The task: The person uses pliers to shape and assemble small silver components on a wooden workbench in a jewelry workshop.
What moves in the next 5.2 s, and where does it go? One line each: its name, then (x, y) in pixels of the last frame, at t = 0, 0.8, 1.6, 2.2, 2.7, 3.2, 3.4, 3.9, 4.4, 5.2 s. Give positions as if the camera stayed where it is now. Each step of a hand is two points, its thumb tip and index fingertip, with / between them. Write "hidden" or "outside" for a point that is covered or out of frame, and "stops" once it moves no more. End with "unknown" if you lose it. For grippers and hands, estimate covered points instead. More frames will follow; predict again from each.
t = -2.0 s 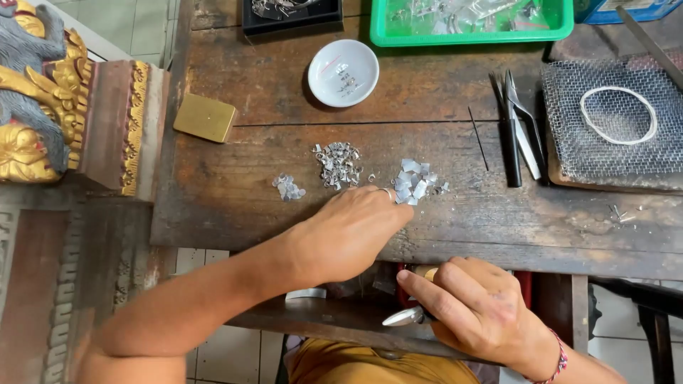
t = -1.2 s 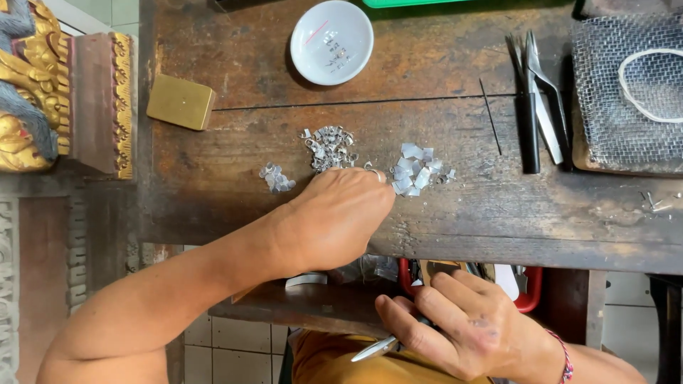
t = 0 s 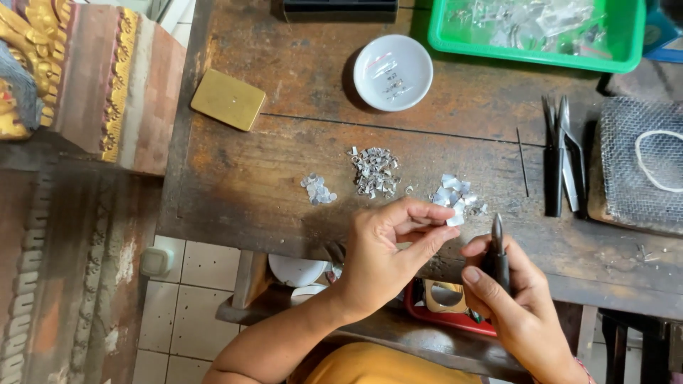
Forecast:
black-handled metal snips: (499, 256) (478, 284) (483, 282) (456, 285) (448, 294) stops
small silver sheet piece: (455, 220) (469, 253) (480, 248) (457, 246) (449, 262) (446, 262) (447, 262) (447, 258) (449, 258) (443, 261)
left hand: (456, 236)/(451, 221) (468, 266)/(465, 250) (472, 271)/(466, 252) (456, 252)/(447, 259) (441, 269)/(434, 272) (442, 269)/(432, 273) (443, 269)/(433, 275) (447, 259)/(434, 262) (449, 260)/(432, 264) (441, 264)/(430, 265)
right hand: (469, 274)/(465, 256) (452, 299)/(441, 275) (458, 298)/(451, 255) (433, 298)/(433, 302) (423, 310)/(420, 269) (421, 312)/(419, 303) (421, 311)/(416, 299) (427, 316)/(423, 301) (424, 306)/(419, 299) (425, 320)/(422, 310)

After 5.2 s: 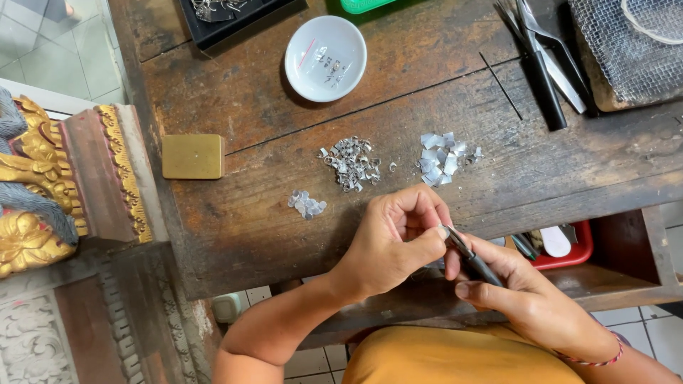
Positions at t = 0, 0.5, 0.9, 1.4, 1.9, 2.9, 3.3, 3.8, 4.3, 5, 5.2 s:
black-handled metal snips: (470, 257) (470, 242) (464, 246) (465, 249) (467, 252) (495, 204) (469, 236) (467, 247) (472, 253) stops
small silver sheet piece: (444, 230) (442, 211) (434, 219) (436, 221) (435, 223) (449, 199) (440, 204) (444, 218) (448, 225) stops
left hand: (444, 233)/(431, 240) (441, 219)/(435, 225) (439, 223)/(420, 233) (437, 225)/(422, 235) (434, 229)/(418, 235) (444, 206)/(441, 210) (441, 206)/(426, 219) (446, 219)/(432, 229) (446, 230)/(432, 237) (452, 229)/(438, 244) (452, 229)/(437, 244)
right hand: (458, 290)/(452, 282) (450, 267)/(449, 269) (447, 274)/(445, 269) (454, 282)/(450, 277) (459, 294)/(461, 282) (465, 219)/(478, 230) (448, 264)/(458, 266) (449, 272)/(441, 265) (459, 288)/(447, 271) (455, 277)/(435, 253) (455, 278)/(432, 246)

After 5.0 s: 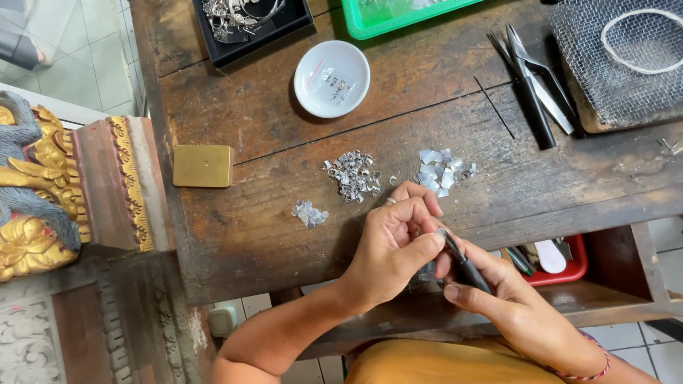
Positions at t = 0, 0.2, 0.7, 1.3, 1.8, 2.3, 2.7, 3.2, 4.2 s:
left hand: (444, 239)/(430, 252) (443, 239)/(429, 253) (441, 237)/(429, 250) (439, 237)/(428, 243) (444, 232)/(435, 238) (441, 236)/(433, 245) (439, 232)/(431, 241) (440, 233)/(423, 243) (436, 234)/(424, 243)
right hand: (447, 288)/(429, 264) (447, 288)/(426, 257) (451, 292)/(431, 258) (453, 296)/(448, 289) (447, 283)/(438, 271) (453, 292)/(449, 285) (452, 291)/(439, 274) (450, 288)/(439, 280) (449, 291)/(439, 285)

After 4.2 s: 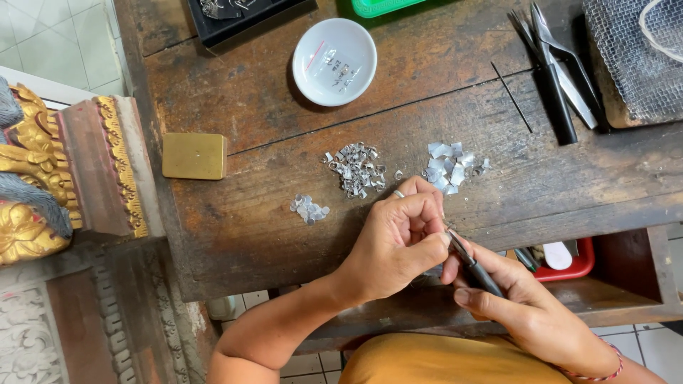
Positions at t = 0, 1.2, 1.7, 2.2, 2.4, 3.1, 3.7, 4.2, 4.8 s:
black-handled metal snips: (472, 263) (475, 264) (473, 256) (473, 233) (478, 234) (494, 259) stops
small silver sheet piece: (447, 235) (450, 234) (445, 227) (442, 198) (449, 202) (466, 237) (467, 234) (459, 238) (457, 239)
left hand: (445, 236)/(433, 247) (447, 236)/(440, 242) (442, 227)/(435, 232) (438, 199)/(433, 205) (448, 212)/(440, 211) (465, 244)/(456, 252) (468, 239)/(453, 251) (461, 248)/(447, 253) (461, 242)/(443, 251)
right hand: (455, 293)/(445, 286) (461, 294)/(452, 288) (458, 288)/(450, 280) (456, 266)/(451, 262) (456, 262)/(456, 259) (471, 285)/(446, 240) (473, 285)/(450, 244) (474, 290)/(452, 263) (478, 291)/(449, 235)

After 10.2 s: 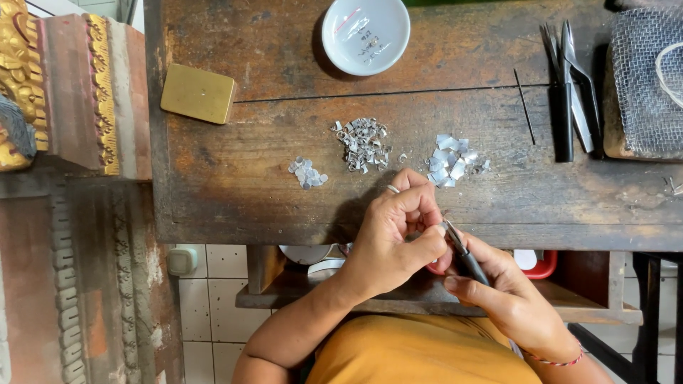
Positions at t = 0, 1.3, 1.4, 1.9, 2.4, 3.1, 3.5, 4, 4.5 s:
black-handled metal snips: (463, 253) (501, 253) (491, 242) (531, 225) (518, 223) (553, 219) (599, 213) (456, 194) (449, 196)
small silver sheet piece: (444, 226) hidden hidden (406, 177) (409, 179) (418, 190) (407, 174) (403, 181) (398, 185)
left hand: (443, 227)/(431, 239) (406, 175)/(384, 179) (412, 173)/(403, 171) (412, 187)/(408, 176) (409, 189)/(410, 176) (420, 195)/(420, 188) (410, 189)/(405, 171) (403, 186)/(393, 170) (408, 193)/(391, 179)
right hand: (447, 281)/(441, 273) (485, 263)/(471, 255) (480, 256)/(460, 238) (498, 220)/(500, 214) (487, 218)/(492, 212) (504, 217)/(518, 214) (539, 200)/(555, 177) (469, 191)/(440, 163) (459, 196)/(435, 170)

